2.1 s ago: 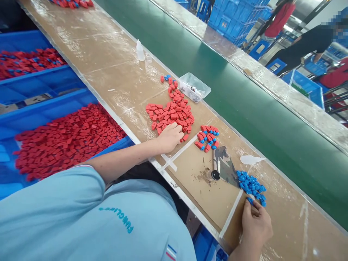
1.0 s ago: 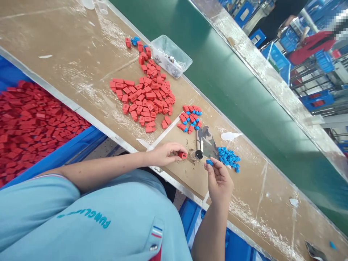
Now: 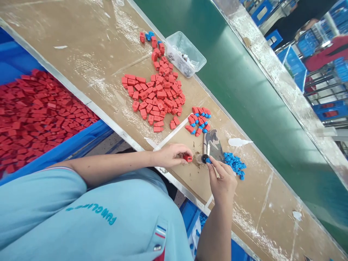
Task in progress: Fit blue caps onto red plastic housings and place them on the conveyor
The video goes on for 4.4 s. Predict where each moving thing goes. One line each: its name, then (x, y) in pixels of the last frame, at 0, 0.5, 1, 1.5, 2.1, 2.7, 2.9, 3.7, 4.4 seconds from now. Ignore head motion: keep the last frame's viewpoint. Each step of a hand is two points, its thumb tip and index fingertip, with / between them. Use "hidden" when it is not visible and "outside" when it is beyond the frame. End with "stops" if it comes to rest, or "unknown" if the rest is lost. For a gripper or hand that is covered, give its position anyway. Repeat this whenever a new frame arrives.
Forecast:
red plastic housing: (188, 158) (187, 158) (185, 160) (186, 164) (187, 166) (186, 165) (187, 166) (187, 169) (183, 137)
blue cap: (208, 160) (209, 163) (191, 164) (190, 168) (190, 170) (191, 167) (191, 168) (190, 170) (186, 139)
left hand: (187, 162)/(192, 159) (187, 163)/(190, 160) (186, 165)/(189, 162) (186, 167)/(188, 169) (187, 169)/(189, 170) (189, 171)/(189, 169) (189, 169)/(188, 172) (191, 172)/(188, 174) (184, 138)/(180, 139)
right hand: (210, 163)/(208, 157) (210, 165)/(211, 161) (191, 167)/(191, 163) (189, 172)/(189, 169) (188, 173)/(189, 169) (192, 172)/(191, 166) (192, 173)/(191, 167) (191, 174)/(189, 170) (232, 182)/(236, 178)

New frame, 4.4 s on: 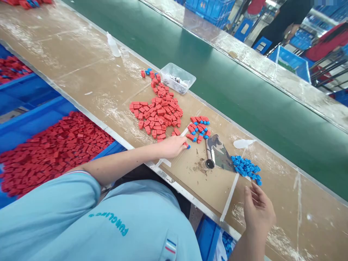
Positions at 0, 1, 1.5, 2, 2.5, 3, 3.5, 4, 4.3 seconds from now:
red plastic housing: hidden (174, 132) (182, 153) (185, 161) (192, 164) stops
blue cap: hidden hidden (248, 177) (251, 186) (232, 183) (222, 175) (216, 164) stops
left hand: (186, 146)/(183, 148) (173, 132)/(175, 135) (183, 158)/(185, 155) (186, 166)/(188, 161) (193, 168)/(197, 165) stops
right hand: (246, 187)/(251, 183) (243, 174)/(247, 173) (245, 177)/(247, 178) (247, 186)/(250, 184) (230, 184)/(231, 177) (223, 177)/(223, 172) (217, 167)/(213, 161) (215, 167)/(210, 160) (216, 167)/(213, 160)

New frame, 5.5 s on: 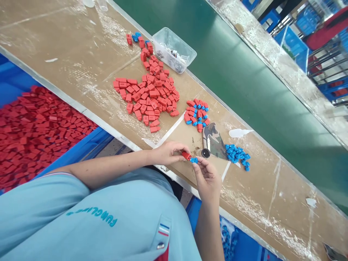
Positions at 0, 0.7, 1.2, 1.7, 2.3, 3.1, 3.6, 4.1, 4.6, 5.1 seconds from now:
red plastic housing: (186, 155) (185, 160) (185, 160) (183, 164) (184, 164) (187, 162) (186, 162) (187, 148) (188, 122) hidden
blue cap: (194, 160) (190, 162) (190, 163) (187, 166) (190, 165) (191, 164) (189, 164) (190, 150) (191, 123) hidden
blue cap: hidden hidden hidden hidden hidden hidden hidden hidden (246, 165) (249, 176)
left hand: (186, 159)/(189, 156) (186, 163)/(187, 163) (186, 164)/(187, 161) (186, 169)/(187, 168) (194, 157)/(177, 168) (192, 159)/(184, 164) (193, 161)/(183, 164) (191, 148)/(184, 152) (189, 125)/(195, 121) (157, 127)/(155, 124)
right hand: (194, 165)/(194, 158) (190, 166)/(191, 160) (188, 167)/(189, 161) (187, 171)/(186, 164) (192, 168)/(189, 164) (191, 166)/(191, 162) (189, 168)/(187, 165) (206, 167)/(205, 162) (244, 166)/(247, 167) (244, 175)/(251, 173)

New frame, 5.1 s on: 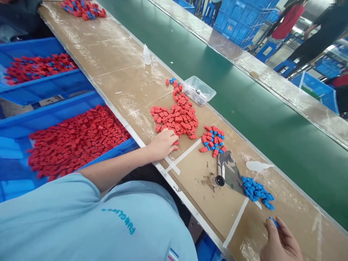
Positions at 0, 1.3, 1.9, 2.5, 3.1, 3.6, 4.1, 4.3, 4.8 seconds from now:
red plastic housing: hidden (197, 170) (202, 173) (199, 170) (202, 176) (202, 178) (200, 187) stops
blue cap: (274, 222) (228, 192) (227, 185) (224, 183) (213, 185) (207, 184) (203, 192) (202, 191) (203, 193)
left hand: (176, 147)/(175, 143) (193, 172)/(202, 175) (200, 177)/(208, 175) (201, 178)/(205, 173) (201, 179)/(209, 179) (201, 183)/(205, 180) (200, 190)/(201, 192) (199, 189)/(201, 192) (202, 192)/(200, 193)
right hand: (267, 218)/(276, 219) (227, 196)/(230, 188) (228, 188)/(227, 182) (225, 185)/(222, 178) (214, 189)/(216, 184) (207, 188)/(207, 182) (203, 195)/(201, 190) stops

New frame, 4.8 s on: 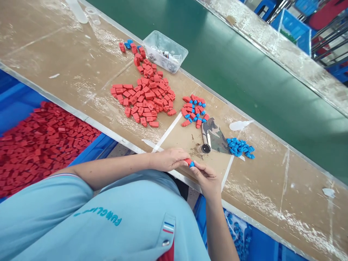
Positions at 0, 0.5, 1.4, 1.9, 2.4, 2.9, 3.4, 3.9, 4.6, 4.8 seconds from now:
red plastic housing: (188, 161) (187, 162) (188, 123) (188, 123) (188, 123) (188, 123) (188, 123) hidden hidden hidden
blue cap: (192, 165) (190, 165) (193, 123) (193, 123) (193, 123) (193, 123) (193, 123) hidden hidden hidden
red plastic housing: hidden hidden hidden (164, 134) (176, 146) (186, 147) (186, 149) (183, 147) stops
blue cap: hidden hidden (241, 161) (239, 165) (223, 160) (213, 153) (209, 151) (222, 152) (233, 151) (230, 148)
bunch of red housings with blue caps: (195, 111) (195, 111) (195, 111) (195, 111) (195, 111) (195, 111) (195, 111) (195, 111) (199, 102) (218, 89)
left hand: (189, 164)/(189, 165) (189, 165)/(187, 167) (165, 128)/(167, 124) (163, 138)/(165, 135) (175, 149)/(181, 147) (188, 152)/(194, 149) (187, 154)/(191, 149) (189, 140)/(191, 126) (211, 120)/(203, 92) (228, 104)/(218, 81)
right hand: (191, 168)/(191, 164) (189, 168)/(190, 164) (237, 162)/(239, 157) (233, 164)/(237, 162) (220, 162)/(222, 159) (214, 155)/(213, 150) (211, 152)/(207, 147) (221, 155)/(225, 149) (231, 154)/(235, 150) (231, 152)/(232, 148)

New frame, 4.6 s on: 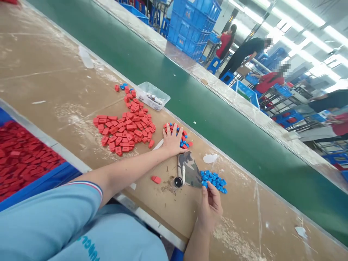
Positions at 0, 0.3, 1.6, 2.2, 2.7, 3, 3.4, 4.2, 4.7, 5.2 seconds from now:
red plastic housing: (156, 180) (156, 180) (156, 180) (156, 180) (156, 180) (156, 180) (158, 183) (161, 189) (161, 193) (161, 196)
blue cap: (205, 184) (202, 182) (204, 181) (205, 180) (208, 184) (208, 183) (206, 184) (168, 192) (167, 196) (166, 198)
bunch of red housings with blue caps: (177, 136) (194, 126) (213, 130) (211, 149) stops
left hand: (187, 152)/(181, 128) (202, 139)/(194, 120) (204, 124)/(203, 122) (155, 151)/(157, 147) (155, 151)/(156, 147) (148, 154)/(152, 155) (159, 186)/(161, 187) (162, 192)/(165, 191) (162, 196)/(167, 197) (161, 198)/(166, 199)
right hand: (204, 188)/(207, 183) (203, 186)/(204, 181) (205, 185)/(205, 180) (205, 184)/(207, 179) (208, 185)/(212, 181) (208, 185)/(212, 183) (205, 187)/(210, 183) (167, 198)/(170, 190) (166, 201)/(168, 196) (164, 202)/(166, 198)

